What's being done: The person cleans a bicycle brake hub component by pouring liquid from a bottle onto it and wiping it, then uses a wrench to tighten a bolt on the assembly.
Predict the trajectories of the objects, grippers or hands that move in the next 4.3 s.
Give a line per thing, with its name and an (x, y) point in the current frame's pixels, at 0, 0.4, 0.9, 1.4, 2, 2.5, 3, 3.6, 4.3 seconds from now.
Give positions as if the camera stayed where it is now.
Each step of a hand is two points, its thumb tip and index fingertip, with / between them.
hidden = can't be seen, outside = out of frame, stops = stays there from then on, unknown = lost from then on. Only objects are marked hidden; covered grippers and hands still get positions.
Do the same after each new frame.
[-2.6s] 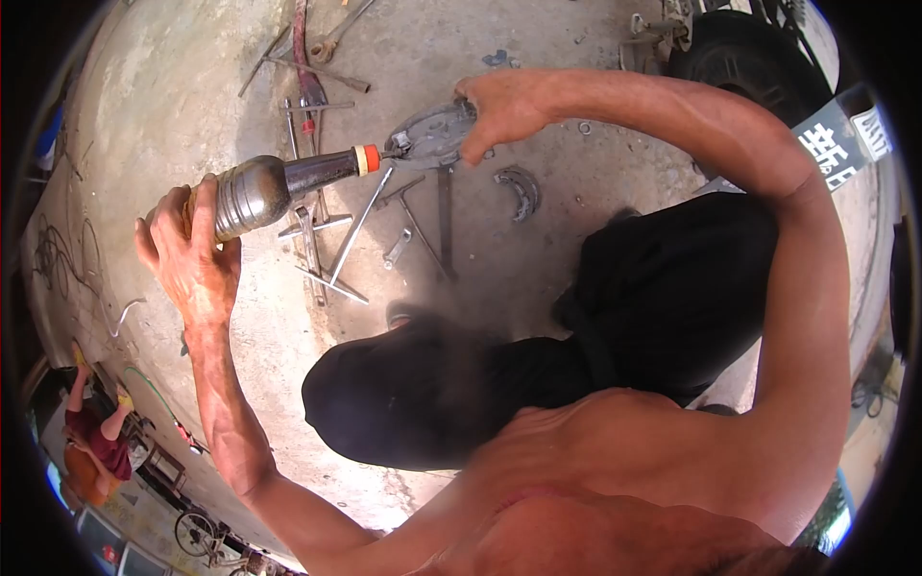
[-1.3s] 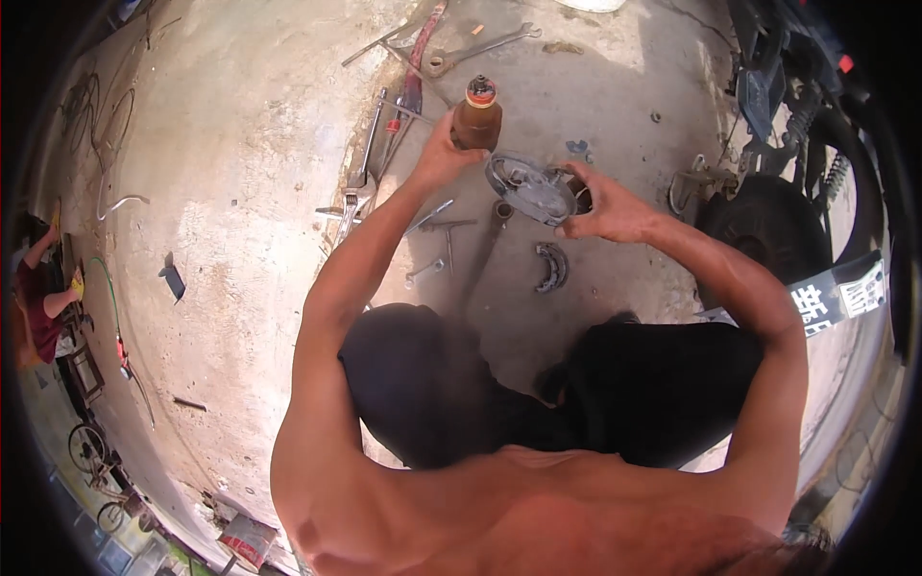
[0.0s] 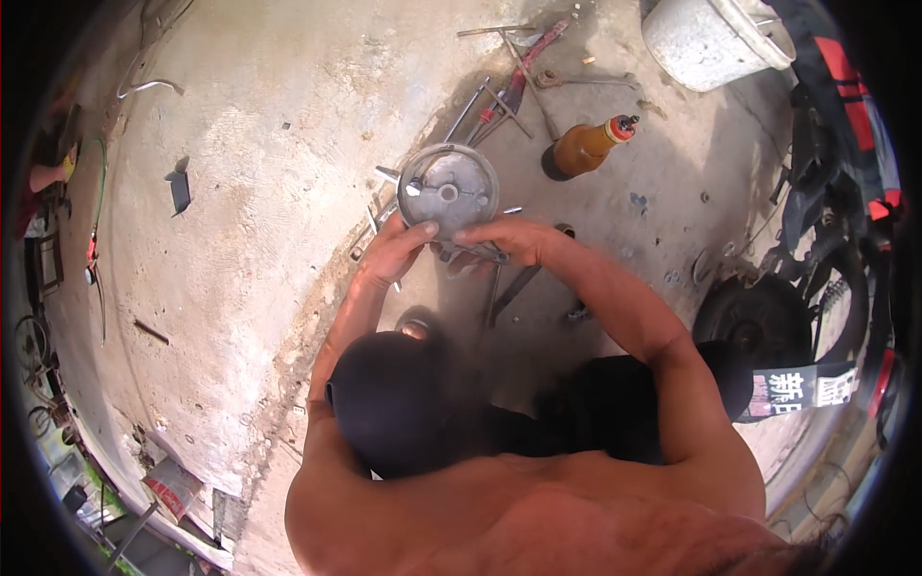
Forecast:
round gray metal brake hub plate: (448, 192) (477, 170) (492, 162) (507, 155) (502, 144) (485, 151) (476, 164) (483, 174) (549, 157)
large adjustable wrench: (373, 219) (373, 219) (373, 219) (373, 219) (421, 234) (437, 200) (438, 197) (441, 178) (290, 134)
left hand: (428, 223)/(438, 202) (400, 183)/(392, 166) unknown
right hand: (455, 235)/(443, 244) (465, 198)/(465, 215) (457, 218)/(459, 232) (494, 191)/(488, 204) (489, 181)/(491, 187) (481, 188)/(490, 169) (465, 209)/(477, 181) (454, 229)/(463, 194) (506, 223)/(515, 242)

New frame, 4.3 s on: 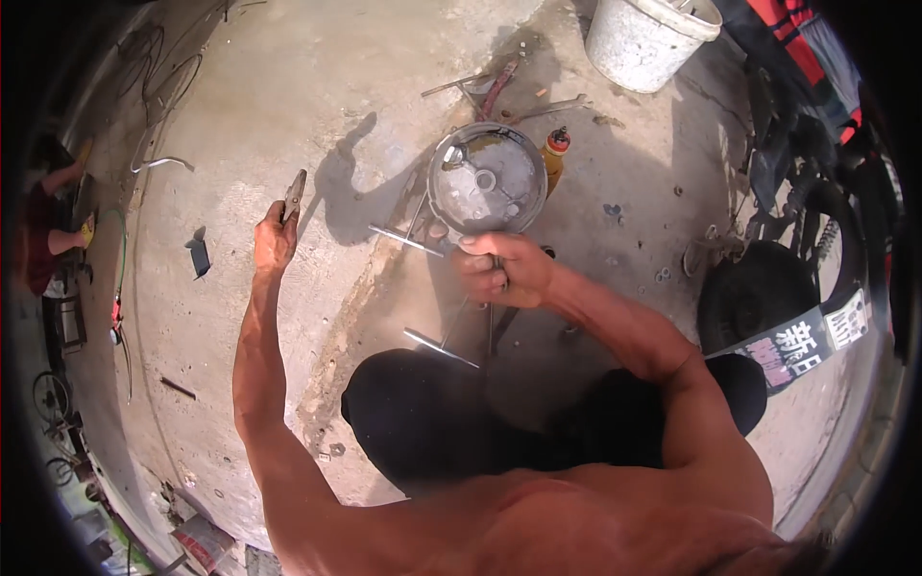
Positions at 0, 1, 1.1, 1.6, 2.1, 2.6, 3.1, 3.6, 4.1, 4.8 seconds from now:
round gray metal brake hub plate: (487, 180) (444, 233) (443, 239) (440, 214) (444, 204) (429, 202) (441, 237) (441, 260) (439, 221) (427, 232)
large adjustable wrench: (291, 202) (335, 254) (336, 250) (370, 260) (379, 246) (413, 274) (359, 257) (370, 284) (416, 283) (407, 295)
left hand: (292, 209)/(288, 206) (362, 263)/(336, 254) (369, 264)/(341, 251) (378, 235)/(386, 260) (389, 231)/(393, 245) (386, 226)/(414, 249) (384, 261)/(362, 261) (395, 289)/(380, 284) (402, 245)/(421, 275) (397, 256)/(414, 286)
right hand: (462, 242)/(473, 256) (468, 267)/(467, 262) (475, 274)/(476, 269) (456, 257)/(454, 272) (466, 236)/(466, 245) (438, 246)/(439, 258) (459, 277)/(463, 285) (476, 288)/(486, 291) (452, 255)/(455, 255) (442, 265)/(449, 271)

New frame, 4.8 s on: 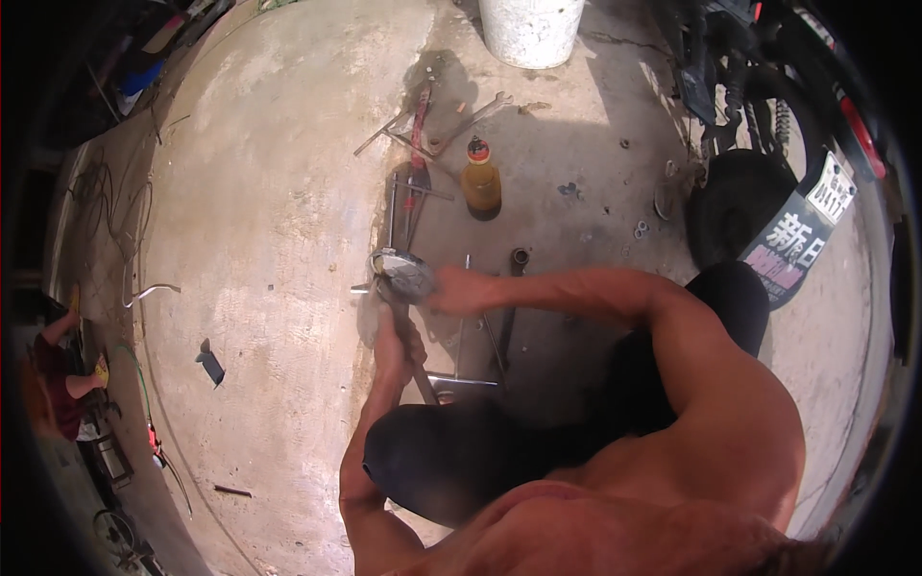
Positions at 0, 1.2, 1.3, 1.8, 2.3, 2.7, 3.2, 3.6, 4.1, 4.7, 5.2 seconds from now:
round gray metal brake hub plate: (403, 275) (409, 234) (409, 231) (400, 249) (406, 242) (398, 236) (396, 254) (392, 246) (395, 247) stops
large adjustable wrench: (405, 338) (374, 335) (366, 342) (353, 334) (329, 319) stops
left hand: (384, 305)/(410, 328) (367, 311)/(388, 319) (368, 319)/(364, 325) (367, 258)/(361, 258) (364, 239)/(379, 252) (370, 237)/(373, 250) (361, 243)/(379, 245) (363, 255)/(359, 262) (367, 255)/(365, 260) (372, 257)/(369, 264) (372, 259)/(376, 270)
right hand: (428, 300)/(437, 304) (426, 267)/(434, 275) (427, 269)/(431, 273) (418, 280)/(426, 281) (427, 274)/(423, 251) (426, 267)/(417, 240) (424, 262)/(414, 229) (417, 289)/(413, 287) (426, 293)/(415, 277) (424, 286)/(425, 280) (430, 289)/(425, 279)

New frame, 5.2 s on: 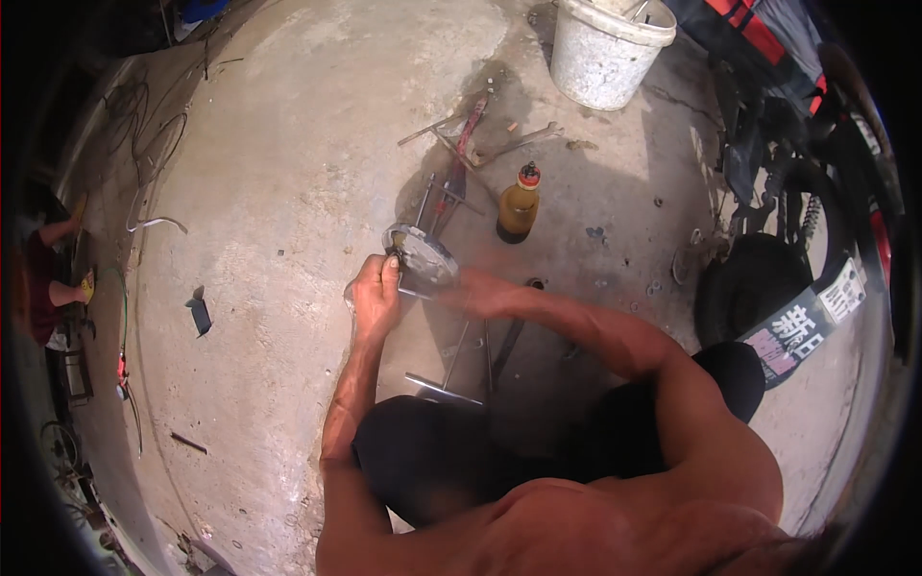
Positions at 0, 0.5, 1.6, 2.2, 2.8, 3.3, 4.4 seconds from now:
round gray metal brake hub plate: (421, 256) (417, 268) stops
right hand: (441, 301)/(437, 290) (438, 295)/(433, 270) (443, 295)/(430, 262) (441, 300)/(431, 269) (448, 315)/(436, 298) (452, 300)/(438, 269) (446, 305)/(441, 290)

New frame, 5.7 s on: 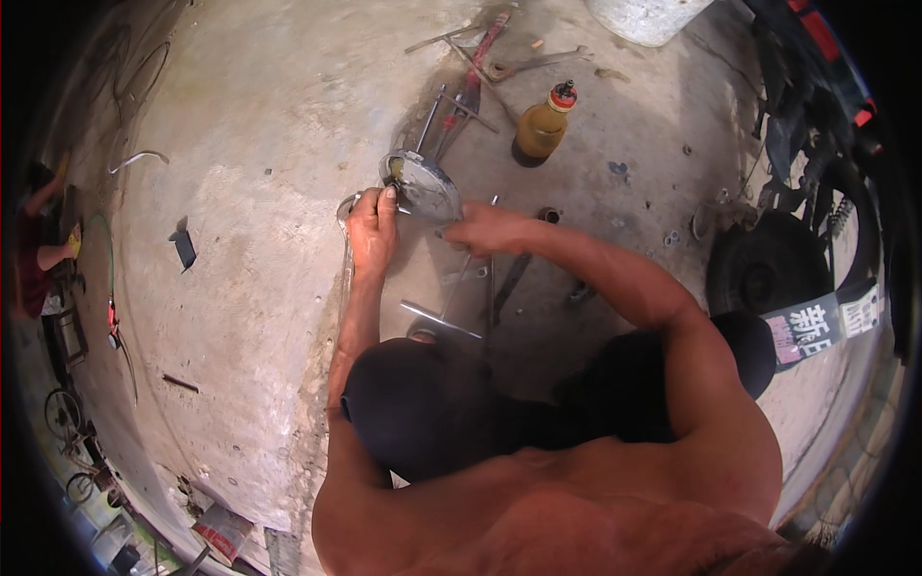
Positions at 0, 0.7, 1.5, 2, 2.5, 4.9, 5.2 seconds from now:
round gray metal brake hub plate: (422, 187) (410, 189) (403, 216) (397, 241) (405, 224) (485, 190) (485, 192)
left hand: (389, 191)/(399, 203) (338, 191)/(359, 188) (349, 202)/(353, 187) (336, 180)/(372, 193) (336, 171)/(363, 185) (394, 275)/(387, 269) (362, 270)/(351, 260)
right hand: (451, 244)/(447, 231) (454, 205)/(448, 153) (429, 226)/(415, 175) (412, 293)/(394, 197) (432, 209)/(408, 201) (503, 183)/(484, 169) (497, 171)/(479, 168)

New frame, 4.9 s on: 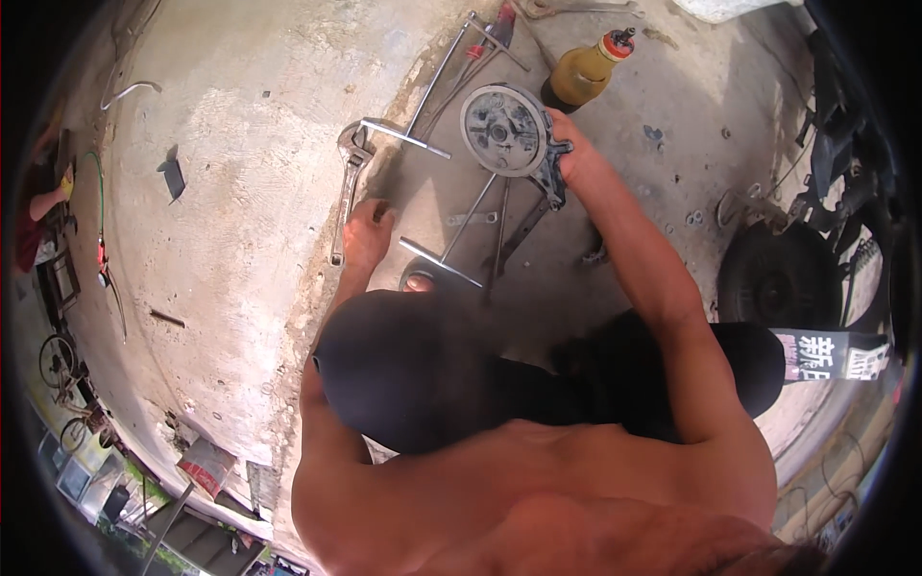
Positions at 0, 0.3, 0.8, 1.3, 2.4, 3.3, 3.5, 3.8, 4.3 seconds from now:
round gray metal brake hub plate: (506, 131) (505, 133) (506, 130) (516, 138) (507, 115) (506, 108) (507, 112) (511, 111) (503, 112)
chrome T-handle socket wrench: (431, 84) (431, 84) (431, 84) (431, 84) (383, 144) (376, 164) (401, 156) (393, 148) (393, 148)
chrome T-handle socket wrench: (467, 220) (467, 220) (467, 220) (467, 220) (467, 220) (467, 220) (467, 220) (467, 220) (450, 199)
left hand: (394, 212)/(387, 204) (361, 204)/(350, 192) (356, 194)/(340, 181) (408, 147)/(416, 126) (274, 192)/(302, 193) (327, 201)/(294, 197) (355, 210)/(311, 200) (395, 224)/(382, 212) (414, 236)/(415, 223)
right hand: (527, 126)/(506, 108) (520, 112)/(501, 106) (525, 103)/(507, 102) (530, 113)/(511, 111) (525, 83)/(504, 82) (526, 89)/(509, 73) (525, 80)/(507, 76) stops

